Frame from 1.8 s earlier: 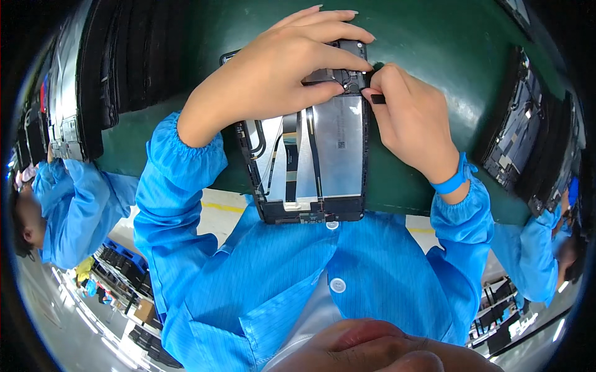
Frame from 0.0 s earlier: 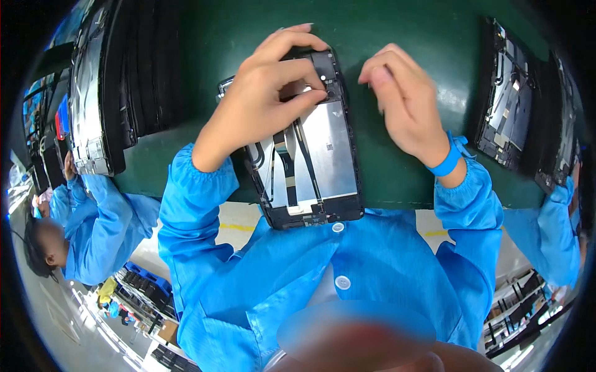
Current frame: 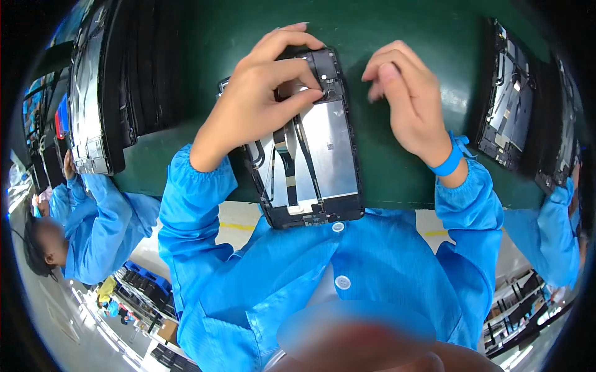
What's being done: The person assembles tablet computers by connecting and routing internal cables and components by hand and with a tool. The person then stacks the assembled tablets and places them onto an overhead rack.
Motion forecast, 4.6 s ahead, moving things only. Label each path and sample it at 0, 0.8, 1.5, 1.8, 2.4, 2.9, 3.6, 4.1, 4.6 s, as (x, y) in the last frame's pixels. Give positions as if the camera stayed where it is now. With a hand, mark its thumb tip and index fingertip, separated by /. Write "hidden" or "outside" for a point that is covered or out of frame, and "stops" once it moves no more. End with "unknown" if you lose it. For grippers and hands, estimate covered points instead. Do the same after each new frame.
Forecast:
black tweezers: hidden (375, 90) (373, 88) (371, 87) (370, 86) (371, 80) (372, 77) (372, 76) (373, 72)
left hand: (309, 93)/(308, 89) (305, 87)/(291, 84) stops
right hand: (370, 71)/(370, 75) (373, 84)/(356, 73) (363, 84)/(348, 74) (365, 82)/(348, 74) (365, 81)/(349, 73) (370, 71)/(353, 65) (344, 97)/(320, 49) stops

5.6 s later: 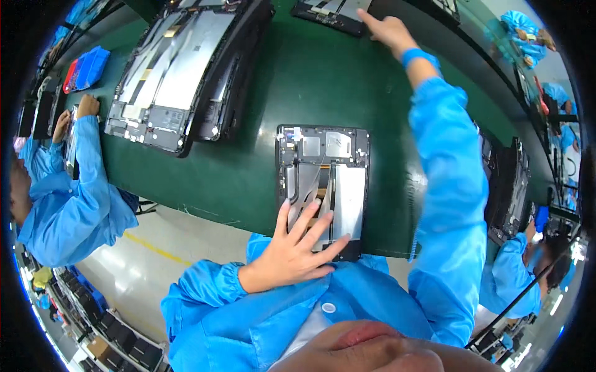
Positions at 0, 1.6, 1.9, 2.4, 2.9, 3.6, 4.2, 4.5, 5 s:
open tablet with silver backplate and ribbon cables: (333, 9) (326, 161) (330, 165) (327, 165) (325, 166) (328, 163) (328, 165) (332, 168) (334, 169)
left hand: (327, 271)/(343, 241) (301, 178)/(297, 153) (317, 154)/(311, 141) (306, 150)/(298, 145) (292, 150)/(293, 139) (311, 110)/(305, 82) (314, 119)/(305, 106) (317, 116)/(305, 109) (316, 116)/(301, 111)
right hand: (354, 17)/(374, 29) (529, 219)/(536, 216) (489, 196)/(495, 191) (356, 153)/(359, 148) (319, 111)/(322, 108) (315, 97)/(324, 91) (306, 101)/(314, 94) (339, 89)/(336, 86) (358, 190)/(348, 180)

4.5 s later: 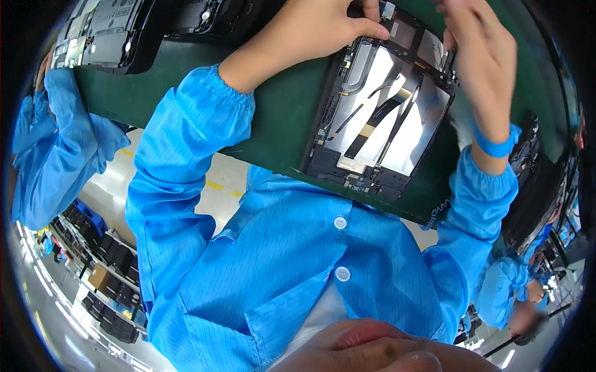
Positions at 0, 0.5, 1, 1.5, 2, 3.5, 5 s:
open tablet with silver backplate and ribbon cables: (387, 106) (391, 110) (396, 108) (399, 109) (400, 112) (404, 115) (406, 122)
black tweezers: hidden (443, 158) (396, 162) (392, 160) (393, 160) (409, 135) (415, 129)
left hand: (382, 32)/(367, 16) (382, 30)/(363, 17) (389, 27)/(372, 15) (390, 26)/(374, 15) (393, 28)/(376, 18) (408, 33)/(392, 20) (406, 34)/(396, 23)
right hand: (437, 11)/(429, 4) (424, 157)/(415, 138) (378, 162)/(377, 153) (374, 159)/(371, 151) (375, 160)/(373, 151) (390, 135)/(387, 126) (397, 128)/(395, 120)

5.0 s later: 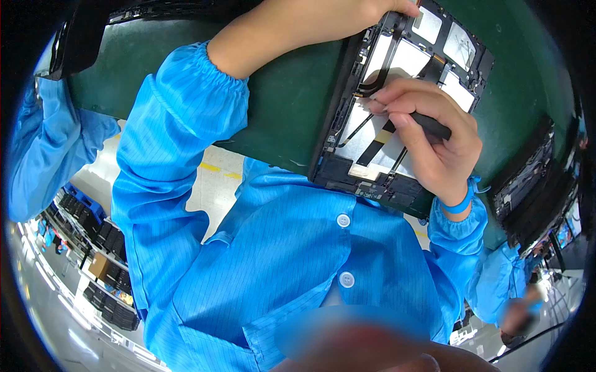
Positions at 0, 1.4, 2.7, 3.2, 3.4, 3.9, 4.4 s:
open tablet with silver backplate and ribbon cables: (402, 107) (409, 99) (416, 104) (418, 102) (418, 102) stops
black tweezers: (413, 116) (430, 89) (442, 67) (443, 73) (442, 75) (446, 70) (451, 63)
left hand: (404, 3)/outside outside outside outside unknown
right hand: (390, 114)/(387, 104) (400, 86)/(402, 75) (429, 67)/(418, 54) (429, 72)/(419, 59) (428, 74)/(417, 62) (434, 70)/(425, 57) (439, 63)/(430, 47)

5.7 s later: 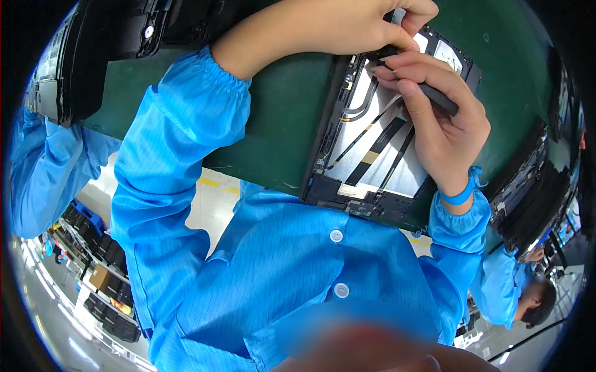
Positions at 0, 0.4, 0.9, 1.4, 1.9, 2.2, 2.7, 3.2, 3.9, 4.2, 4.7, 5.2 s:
open tablet with silver backplate and ribbon cables: (391, 126) (384, 124) (376, 126) (359, 93) hidden hidden hidden hidden hidden hidden hidden hidden
open tablet with silver backplate and ribbon cables: hidden hidden hidden (556, 85) (526, 43) hidden (358, 113) (352, 127) (356, 129) (356, 130) (355, 134) (354, 135)
black tweezers: (419, 86) (421, 80) (432, 88) hidden hidden hidden hidden hidden hidden hidden hidden hidden
left hand: (409, 44)/(394, 25) (403, 42)/(384, 23) (396, 35)/(392, 15) (324, 188)/(371, 161) outside unknown
right hand: (397, 80)/(397, 67) (406, 75)/(400, 60) (422, 88)/(429, 61) unknown

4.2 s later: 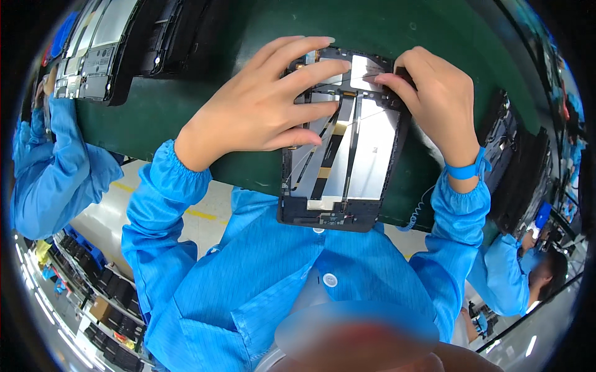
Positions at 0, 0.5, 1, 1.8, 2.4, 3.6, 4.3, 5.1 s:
left hand: (312, 145)/(317, 109) (326, 181)/(355, 133) (308, 185)/(337, 121) (307, 144)/(315, 106) (306, 146)/(313, 105) (316, 178)/(322, 129) (313, 204)/(333, 138) (287, 84)/(297, 44)
right hand: (382, 80)/(404, 72) (393, 96)/(409, 93) (394, 109)/(409, 110) (388, 125)/(404, 121) (388, 104)/(407, 102) (388, 103)/(405, 101) (390, 136)/(406, 135) (397, 119)/(412, 123)

